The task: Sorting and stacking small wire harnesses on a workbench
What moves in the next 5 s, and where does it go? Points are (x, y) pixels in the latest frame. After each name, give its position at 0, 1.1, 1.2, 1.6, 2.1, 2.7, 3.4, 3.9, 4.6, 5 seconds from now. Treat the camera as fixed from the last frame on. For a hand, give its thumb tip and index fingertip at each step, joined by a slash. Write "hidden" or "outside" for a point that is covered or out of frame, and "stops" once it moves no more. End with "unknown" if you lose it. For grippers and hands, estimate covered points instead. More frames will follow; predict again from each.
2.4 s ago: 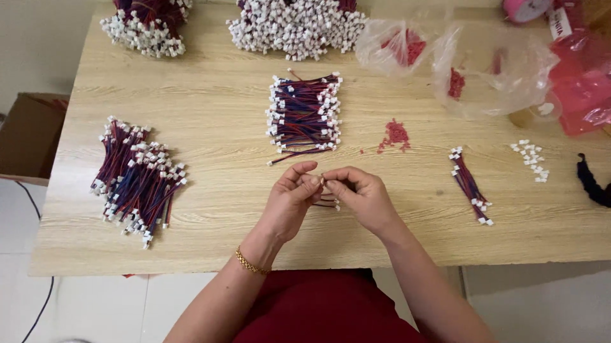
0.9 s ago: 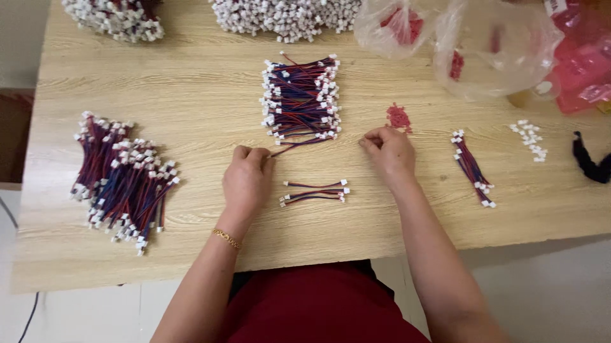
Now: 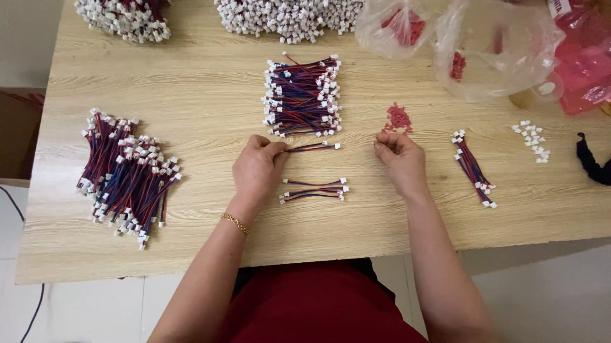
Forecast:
red and blue wire harness with white connectors: (310, 148) (313, 157) (316, 157) (310, 160) (317, 162) (314, 166) (316, 170) (319, 172) (319, 173) (310, 177)
left hand: (286, 155)/(285, 148) (285, 158)/(283, 151) (286, 158)/(283, 151) (280, 160)/(278, 156) (289, 165)/(287, 161) (289, 174)/(287, 167) (290, 175)/(288, 170) (292, 175)/(291, 169) (292, 176)/(290, 168) (285, 169)/(285, 163)
right hand: (375, 146)/(379, 138) (396, 150)/(397, 143) (392, 151)/(394, 144) (389, 149)/(385, 145) (376, 153)/(380, 149) (385, 151)/(387, 150) (395, 146)/(387, 138) (393, 141)/(392, 134) (379, 147)/(379, 140) (370, 142)/(372, 142)

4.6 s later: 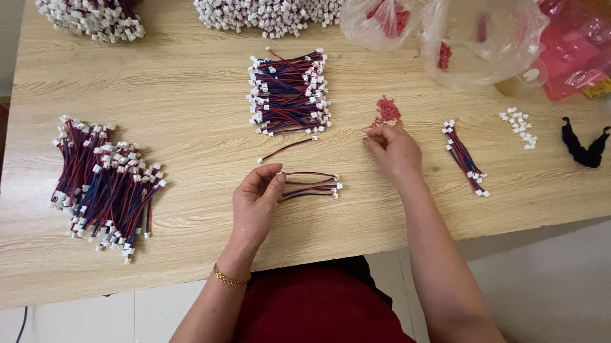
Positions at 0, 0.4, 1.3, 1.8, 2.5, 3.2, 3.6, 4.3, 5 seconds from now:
red and blue wire harness with white connectors: (310, 172) (301, 177) (286, 169) (286, 174) (304, 175) (307, 172) (307, 184) (307, 184) hidden
red and blue wire harness with white connectors: (287, 146) (287, 146) (287, 146) (287, 146) (287, 146) (287, 146) (288, 146) (285, 156) (287, 163)
left hand: (283, 177)/(281, 169) (275, 171)/(275, 164) (276, 171)/(270, 158) (278, 175)/(274, 161) (280, 179)/(276, 164) (276, 174)/(273, 162) (265, 175)/(266, 163) (259, 163)/(258, 156) (273, 165)/(270, 154)
right hand: (370, 143)/(370, 135) (361, 138)/(363, 138) (282, 172)/(282, 167) (279, 176)/(279, 172) (286, 180)/(281, 173) (347, 150)/(343, 139) (400, 134)/(399, 126) (383, 127)/(385, 125) (282, 167)/(280, 162)

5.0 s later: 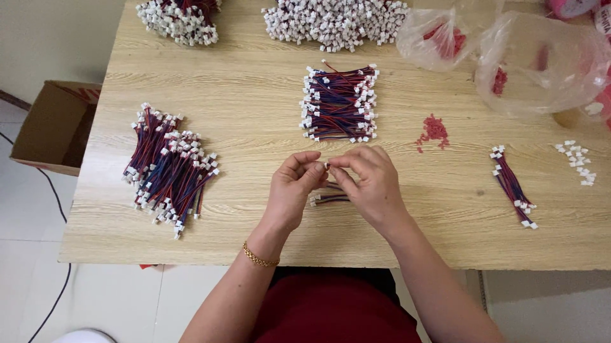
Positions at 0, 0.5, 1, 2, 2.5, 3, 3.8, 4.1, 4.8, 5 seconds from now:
red and blue wire harness with white connectors: (332, 167) (337, 173) (337, 178) (343, 177) (343, 177) (343, 177) (343, 177) (343, 177) hidden hidden
red and blue wire harness with white connectors: hidden hidden hidden (337, 138) (338, 141) (337, 142) (337, 148) (338, 156) (350, 155) (332, 163)
left hand: (320, 166)/(318, 156) (323, 171)/(319, 157) (322, 176)/(320, 161) (313, 158)/(311, 148) (316, 148)/(314, 142) (318, 149)/(315, 144) (314, 157)/(316, 149) (310, 158)/(313, 151) (318, 163)/(313, 150) (323, 164)/(317, 150)
right hand: (331, 168)/(330, 162) (331, 175)/(331, 168) (325, 180)/(327, 174) (408, 161)/(411, 152) (421, 155)/(424, 155) (416, 157)/(419, 152) (413, 152)/(416, 148) (406, 145)/(408, 149) (327, 164)/(326, 158) (330, 163)/(329, 160)

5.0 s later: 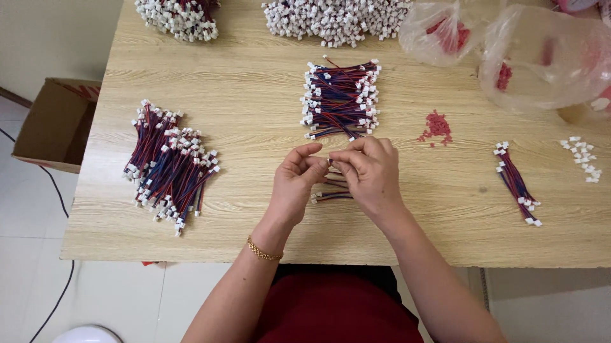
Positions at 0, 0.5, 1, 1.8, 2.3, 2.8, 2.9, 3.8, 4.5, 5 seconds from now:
red and blue wire harness with white connectors: (334, 160) (334, 166) (339, 169) (341, 171) (342, 172) (338, 173) (344, 175) (344, 175) (344, 175) hidden
red and blue wire harness with white connectors: hidden hidden hidden hidden hidden (337, 131) (337, 131) (334, 129) (332, 151) (333, 154)
left hand: (325, 162)/(319, 147) (325, 165)/(320, 150) (326, 165)/(322, 150) (329, 167)/(326, 153) (327, 170)/(324, 153) (304, 141)/(304, 133) (306, 132)/(305, 122) (312, 134)/(308, 123) (309, 153)/(309, 148) (317, 156)/(318, 150)
right hand: (332, 160)/(331, 157) (331, 169)/(328, 162) (332, 170)/(333, 161) (333, 171)/(333, 163) (335, 175)/(330, 167) (345, 169)/(337, 163) (358, 166)/(351, 159) (425, 152)/(421, 143) (416, 146)/(419, 146) (342, 161)/(339, 153)

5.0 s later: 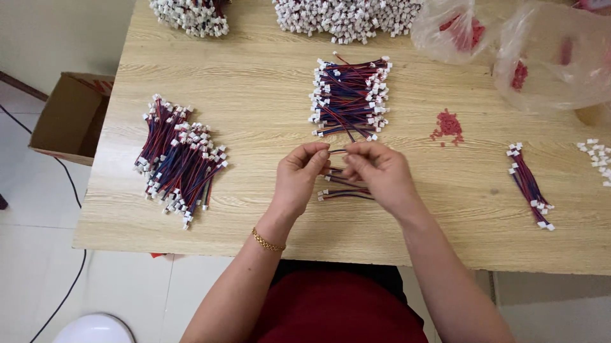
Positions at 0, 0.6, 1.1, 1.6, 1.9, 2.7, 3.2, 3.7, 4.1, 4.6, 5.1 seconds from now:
red and blue wire harness with white connectors: (341, 151) (346, 159) (347, 163) (352, 167) (352, 168) (351, 175) (351, 175) (351, 175) (351, 175) hidden hidden
red and blue wire harness with white connectors: hidden hidden hidden hidden hidden hidden (341, 125) (343, 138) (353, 152) (337, 157) (321, 144)
left hand: (325, 152)/(326, 146) (335, 158)/(327, 141) (336, 161)/(330, 140) (338, 166)/(332, 141) (340, 165)/(336, 144) (319, 112)/(320, 107) (315, 115)/(317, 108) (320, 144)/(317, 137) (327, 157)/(327, 148) (316, 162)/(318, 156) (309, 160)/(305, 151)
right hand: (350, 158)/(347, 149) (342, 158)/(341, 155) (339, 165)/(342, 159) (344, 170)/(341, 161) (346, 171)/(341, 161) (378, 165)/(370, 159) (429, 149)/(434, 140) (436, 136)/(441, 142) (375, 164)/(379, 155) (343, 175)/(343, 166) (325, 169)/(323, 163)

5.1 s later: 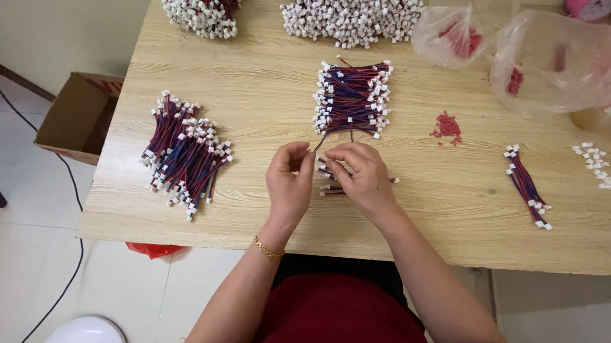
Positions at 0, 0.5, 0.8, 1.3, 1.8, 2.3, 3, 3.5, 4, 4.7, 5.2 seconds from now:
red and blue wire harness with white connectors: (324, 137) (332, 160) (336, 168) (340, 169) (341, 170) (341, 167) (344, 165) (339, 154) (344, 146) (347, 159) (343, 152)
left hand: (312, 154)/(308, 144) (320, 160)/(310, 144) (323, 165)/(314, 148) (328, 165)/(322, 149) (330, 171)/(325, 153) (318, 162)/(319, 149) (318, 149)/(319, 147) (308, 144)/(310, 149) (319, 154)/(320, 152) (326, 156)/(329, 150) (321, 153)/(324, 144)
right hand: (327, 161)/(326, 155) (330, 160)/(328, 155) (327, 168)/(325, 162) (332, 169)/(334, 162) (336, 175)/(330, 167) (354, 151)/(363, 151) (432, 148)/(435, 143) (446, 142)/(450, 144) (429, 134)/(432, 132) (365, 155)/(370, 146) (343, 155)/(346, 149)

